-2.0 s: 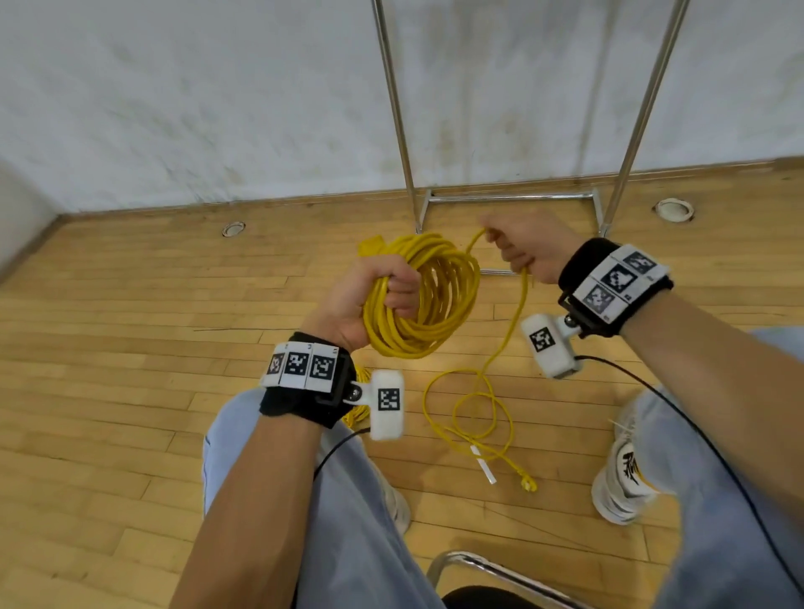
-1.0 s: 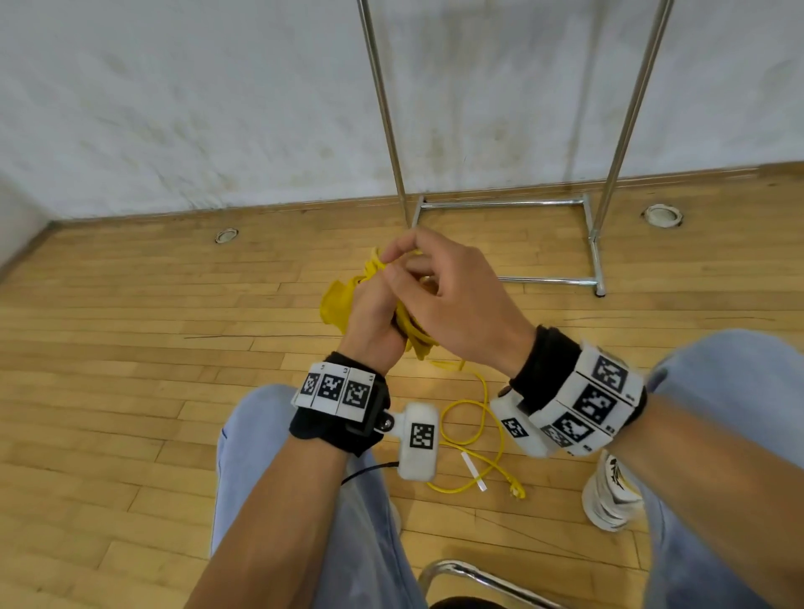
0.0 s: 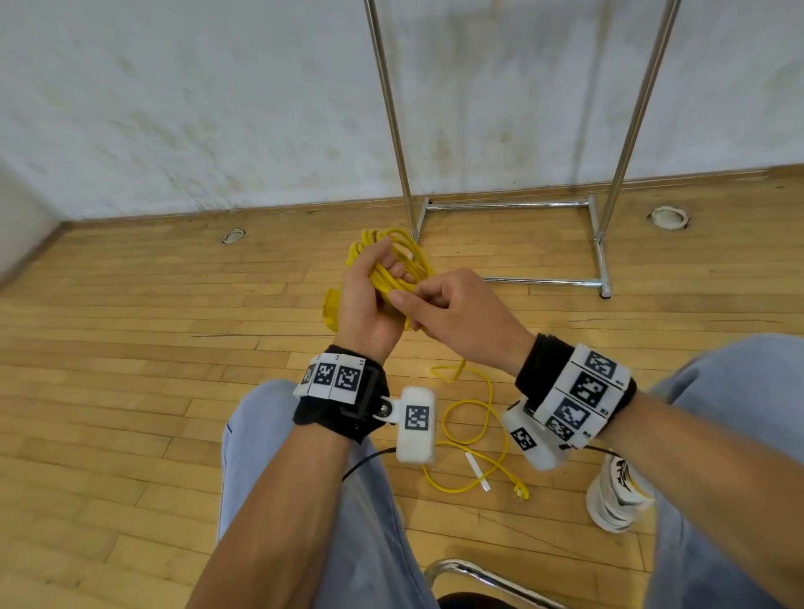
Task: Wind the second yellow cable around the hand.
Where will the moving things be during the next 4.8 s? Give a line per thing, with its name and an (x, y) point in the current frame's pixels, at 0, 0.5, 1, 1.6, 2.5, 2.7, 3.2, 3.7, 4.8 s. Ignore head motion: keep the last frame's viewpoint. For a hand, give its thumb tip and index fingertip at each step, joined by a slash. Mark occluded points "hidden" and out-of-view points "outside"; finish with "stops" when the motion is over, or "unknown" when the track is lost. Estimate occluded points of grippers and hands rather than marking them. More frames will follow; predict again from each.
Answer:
thick yellow extension cable coil: (389, 270) (366, 271) (362, 331) (416, 357) (383, 318) (378, 313) (360, 298) (380, 321) (385, 353)
left hand: (393, 243)/(384, 260) (337, 245)/(329, 260) (342, 304)/(355, 302) (422, 333)/(424, 329) (363, 283)/(373, 287) (356, 260)/(373, 281) (336, 270)/(323, 285) (361, 304)/(376, 293) (377, 304)/(383, 326)
right hand: (395, 291)/(418, 329) (416, 314)/(456, 343) (469, 329)/(519, 330) (427, 292)/(427, 320) (389, 296)/(378, 300) (391, 308)/(388, 320) (415, 339)/(455, 362) (484, 332)/(525, 347) (413, 355)/(395, 361)

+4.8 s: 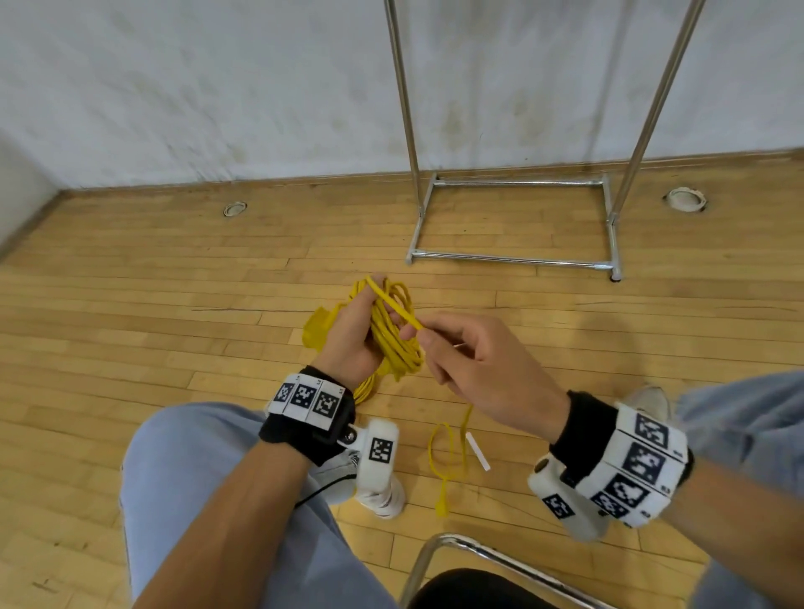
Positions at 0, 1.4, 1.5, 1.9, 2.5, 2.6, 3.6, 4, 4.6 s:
thick yellow extension cable coil: (394, 329) (435, 337) (438, 347) (433, 340) (399, 307) (397, 296) (403, 318) (405, 349) (375, 311)
left hand: (386, 278)/(392, 301) (421, 337)/(438, 316) (427, 347)/(441, 324) (435, 349)/(436, 328) (405, 290)/(401, 295) (393, 285)/(400, 286) (384, 299)/(373, 290) (410, 347)/(395, 341) (351, 273)/(367, 287)
right hand: (425, 331)/(406, 337) (512, 277)/(526, 312) (506, 261)/(515, 296) (461, 277)/(475, 318) (414, 313)/(406, 333) (411, 320)/(404, 348) (503, 325)/(539, 347) (493, 251)/(497, 277) (388, 350)/(389, 382)

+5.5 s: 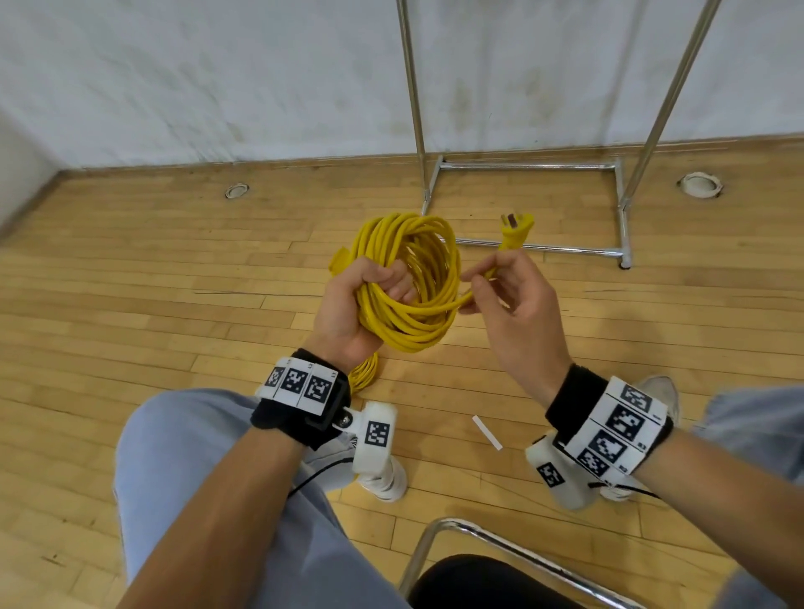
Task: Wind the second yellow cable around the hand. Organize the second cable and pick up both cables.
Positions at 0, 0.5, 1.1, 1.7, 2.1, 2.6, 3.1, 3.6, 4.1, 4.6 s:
thick yellow extension cable coil: (410, 281) (423, 295) (439, 305) (429, 316) (459, 313) (474, 348) (475, 345) (480, 373) (484, 410) (462, 312)
left hand: (395, 276)/(380, 282) (426, 301)/(432, 284) (440, 326)/(437, 306) (449, 295)/(449, 297) (441, 305)/(466, 300) (458, 344)/(465, 340) (434, 317)/(437, 317) (377, 260)/(381, 255) (407, 218)/(409, 213) (434, 226)/(432, 248)
right hand: (478, 276)/(476, 271) (466, 306)/(452, 300) (453, 323)/(444, 318) (396, 383)/(424, 320) (437, 336)/(450, 325) (463, 340)/(478, 340) (478, 341)/(477, 349) (480, 368)/(489, 348) (469, 400)/(467, 386) (452, 308)/(432, 261)

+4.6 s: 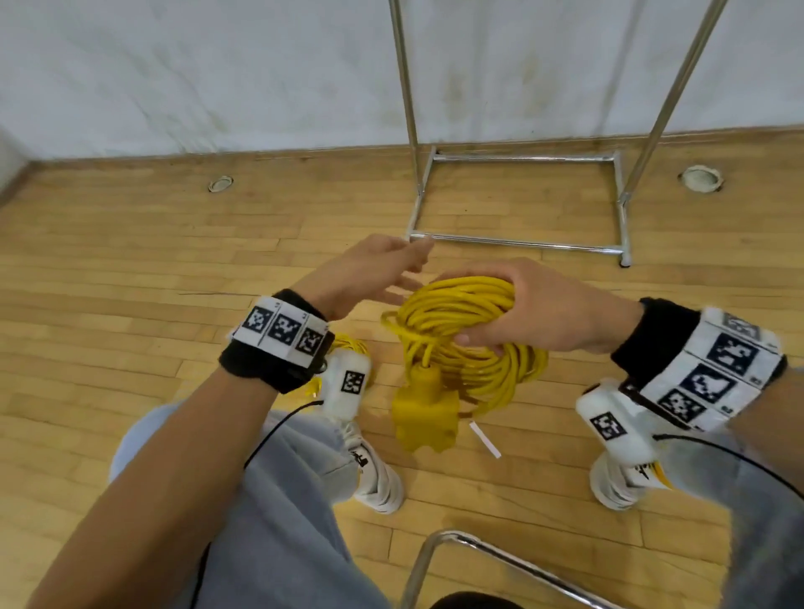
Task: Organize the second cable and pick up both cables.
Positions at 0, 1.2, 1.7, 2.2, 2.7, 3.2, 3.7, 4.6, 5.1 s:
thick yellow extension cable coil: (465, 343) (473, 383) (473, 385) (481, 377) (485, 377) (480, 367) (478, 309) (502, 283) (521, 266)
left hand: (432, 241)/(429, 262) (390, 267)/(409, 261) (452, 328)/(462, 333) (453, 321)/(468, 336) (452, 306)/(455, 331) (445, 283)/(454, 292) (474, 310)/(456, 268) (470, 289)/(461, 272) (477, 278)/(469, 256)
right hand: (454, 339)/(431, 284) (450, 375)/(478, 377) (460, 391)/(473, 377) (471, 383)/(476, 364) (466, 380)/(462, 355) (461, 353)/(458, 346) (465, 273)/(449, 280) (482, 275)/(480, 279) (507, 242)/(522, 245)

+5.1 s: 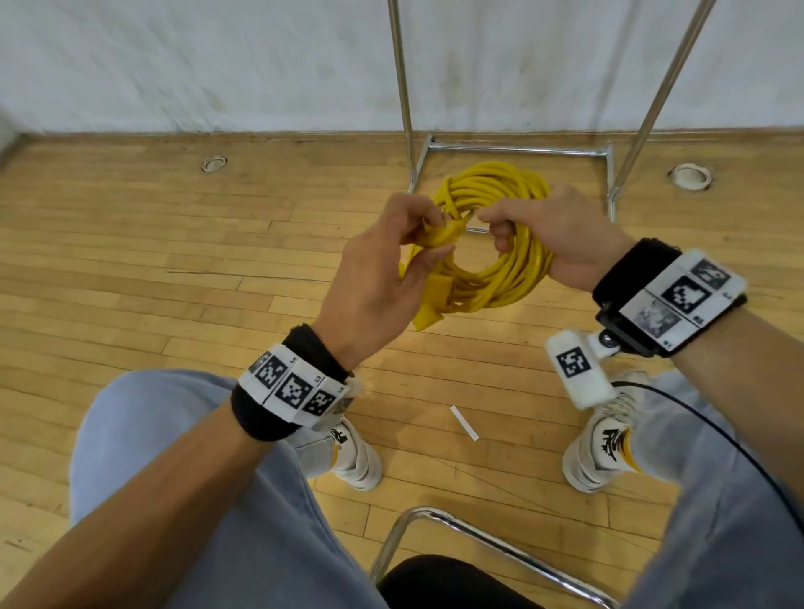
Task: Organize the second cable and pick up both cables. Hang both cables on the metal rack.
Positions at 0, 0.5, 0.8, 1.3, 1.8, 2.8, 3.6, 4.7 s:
thick yellow extension cable coil: (487, 239) (441, 282) (438, 278) (414, 237) (423, 236) (458, 138) (441, 43) outside
left hand: (443, 247)/(435, 224) (356, 193)/(367, 185) (405, 207)/(406, 194) (382, 197)/(348, 189) (402, 207)/(377, 215) (466, 41)/(409, 59) outside outside
right hand: (478, 216)/(491, 219) (431, 273)/(447, 258) (427, 263)/(445, 256) (404, 257)/(430, 219) (432, 255)/(435, 223) (515, 115)/(517, 89) outside outside

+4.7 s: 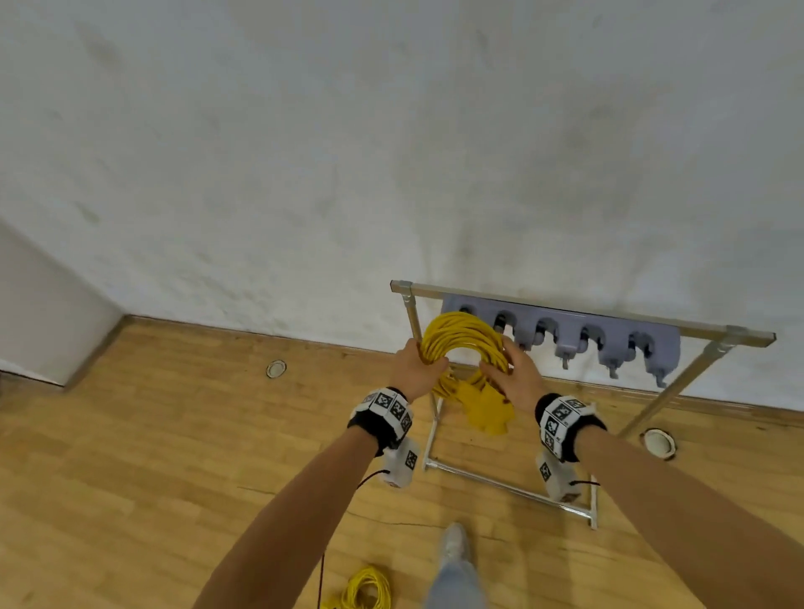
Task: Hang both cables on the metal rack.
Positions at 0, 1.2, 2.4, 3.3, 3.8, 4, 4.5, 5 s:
thick yellow extension cable coil: (465, 360) (462, 366) (461, 360) (461, 343) (461, 343) hidden hidden hidden
left hand: (449, 358)/(430, 356) (438, 342)/(431, 343) (427, 323)/(430, 311) (292, 518)/(282, 502) outside/(267, 603) outside (340, 600)/outside (343, 601)/outside
right hand: (475, 361)/(486, 336) (462, 344)/(477, 309) (455, 341)/(472, 316) (369, 469)/(391, 443) (349, 576)/(363, 567) (351, 602)/(367, 592) (367, 590)/(388, 570) (368, 593)/(379, 578)

